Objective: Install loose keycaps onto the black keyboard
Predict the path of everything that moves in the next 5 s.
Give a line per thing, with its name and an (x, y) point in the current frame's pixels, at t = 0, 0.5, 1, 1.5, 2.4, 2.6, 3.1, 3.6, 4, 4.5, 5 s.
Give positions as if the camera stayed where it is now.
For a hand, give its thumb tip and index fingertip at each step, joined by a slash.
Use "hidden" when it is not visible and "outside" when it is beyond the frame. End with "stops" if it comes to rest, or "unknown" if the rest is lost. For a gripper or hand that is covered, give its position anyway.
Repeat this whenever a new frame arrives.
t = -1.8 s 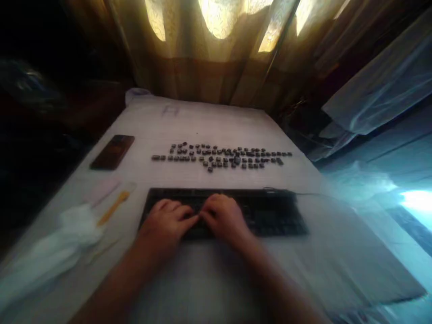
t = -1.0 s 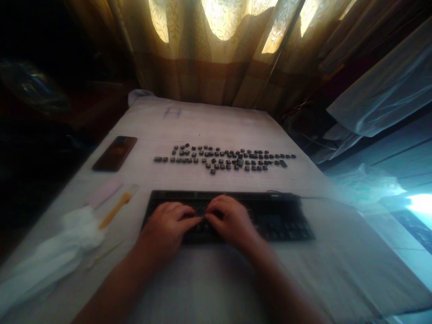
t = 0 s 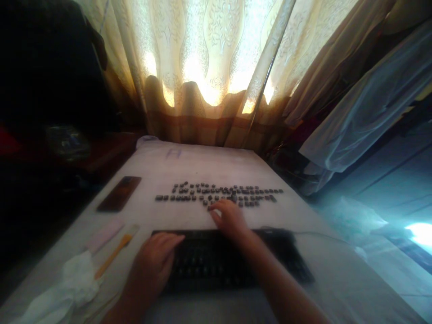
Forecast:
black keycap: (205, 203) (206, 202) (212, 203) (220, 256) hidden hidden hidden hidden hidden hidden hidden
left hand: (168, 247)/(183, 238) (166, 245)/(180, 236) (168, 246)/(181, 238) (187, 262)/(202, 257) (195, 272)/(211, 264) (195, 272)/(210, 261) (200, 269)/(210, 263) (198, 266)/(208, 265) (197, 268)/(210, 265) (196, 271)/(209, 267) (194, 271)/(209, 264)
right hand: (213, 211)/(209, 212) (206, 205)/(206, 203) (216, 202)/(215, 200) (225, 259)/(219, 255) (212, 264)/(209, 261) (212, 263)/(208, 259) (212, 263)/(207, 261) (213, 263)/(206, 263) (214, 263)/(208, 264) (213, 264)/(208, 267) (226, 241)/(220, 243)

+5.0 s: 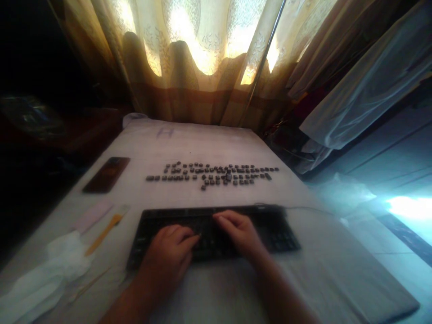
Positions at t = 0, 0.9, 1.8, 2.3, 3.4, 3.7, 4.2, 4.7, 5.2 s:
black keycap: (203, 188) (203, 188) (217, 196) (212, 228) (205, 235) hidden hidden hidden hidden
left hand: (185, 246)/(200, 239) (165, 228)/(178, 222) (168, 230)/(181, 225) (186, 244)/(200, 239) (199, 250)/(206, 240) (200, 249)/(207, 239) (200, 248)/(206, 239) (198, 246)/(204, 239) (197, 246)/(201, 232)
right hand: (217, 218)/(212, 219) (206, 189)/(203, 185) (215, 199)/(211, 197) (217, 232)/(211, 227) (210, 236)/(204, 232) (210, 236)/(204, 234) (212, 233)/(205, 233) (213, 238)/(205, 237) (211, 236)/(206, 233)

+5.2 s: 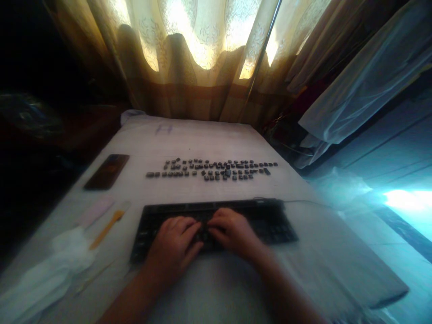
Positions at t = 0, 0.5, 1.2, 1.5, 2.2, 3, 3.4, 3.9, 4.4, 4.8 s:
wire keycap puller with black handle: hidden hidden hidden (286, 208) (229, 198) (220, 211) (223, 211) (215, 217) (218, 218) (224, 202)
left hand: (198, 239)/(201, 226) (199, 241)/(206, 227) (203, 239)/(205, 225) (198, 246)/(204, 231) (200, 247)/(205, 234) (200, 246)/(209, 236) stops
right hand: (211, 229)/(206, 227) (262, 198)/(255, 198) (274, 203)/(280, 205) (283, 209)/(285, 215) (219, 211)/(218, 210) (209, 223)/(207, 224) (212, 223)/(209, 223) (207, 225)/(205, 229) (210, 225)/(206, 228) (212, 217)/(212, 218)

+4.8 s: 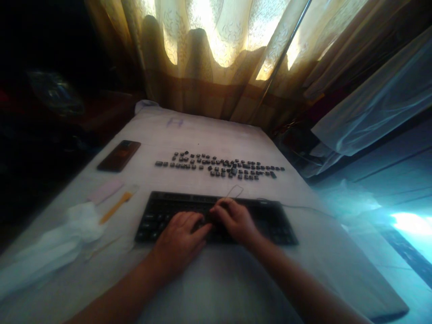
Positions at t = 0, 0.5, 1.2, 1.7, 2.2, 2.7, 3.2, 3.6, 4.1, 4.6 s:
wire keycap puller with black handle: (228, 196) (222, 205) (231, 196) (229, 204) (229, 203) (232, 210) (231, 209) (229, 211) (228, 206) (223, 209)
right hand: (216, 209)/(215, 210) (214, 212)/(212, 212) (219, 206)/(219, 205) (217, 212)/(217, 209) (218, 210)/(218, 209) (221, 209)/(222, 209) (216, 213)/(216, 212) (214, 216)/(210, 218) (218, 208)/(220, 204) (211, 211)/(216, 213)

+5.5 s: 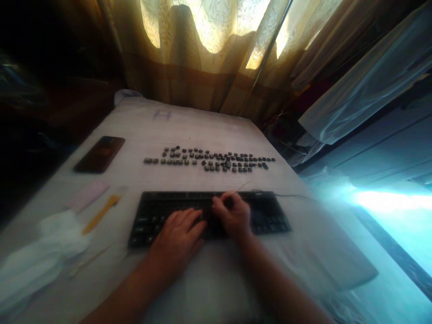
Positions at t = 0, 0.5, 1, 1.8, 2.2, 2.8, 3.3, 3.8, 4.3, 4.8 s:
wire keycap puller with black handle: (233, 194) (241, 203) (250, 208) (282, 195) (278, 196) (286, 194) stops
left hand: (198, 235)/(204, 223) (201, 235)/(205, 221) (206, 234)/(208, 227) (207, 224)/(209, 216) (202, 224)/(203, 213) (212, 228)/(213, 219) (208, 236)/(214, 231) (216, 238)/(220, 232) (223, 231)/(226, 222) (135, 182)/(137, 180)
right hand: (215, 197)/(219, 203) (220, 203)/(225, 209) (216, 212)/(221, 217) (282, 190)/(283, 191) (281, 192)/(282, 194) (233, 213)/(226, 211) (240, 203)/(233, 204) (246, 201)/(238, 202) (256, 197)/(248, 198) (241, 187)/(234, 187)

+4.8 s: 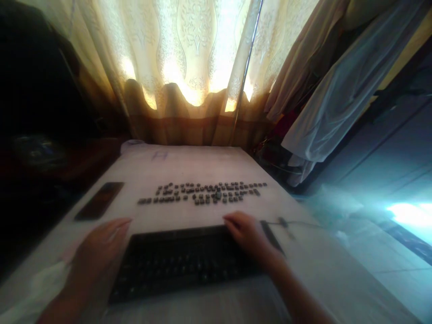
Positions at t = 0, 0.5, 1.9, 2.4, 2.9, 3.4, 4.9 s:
black keycap: (197, 202) (196, 202) (196, 259) (195, 259) (195, 258) (197, 254) hidden
left hand: (125, 227)/(129, 224) (123, 233)/(128, 230) (134, 237)/(139, 233) (138, 238)/(143, 234) (187, 282)/(197, 263) stops
right hand: (227, 221)/(222, 221) (198, 203)/(199, 205) (199, 261)/(198, 256) (199, 262)/(198, 258) (199, 261)/(197, 258) (200, 254)/(197, 258) (200, 251)/(198, 258)

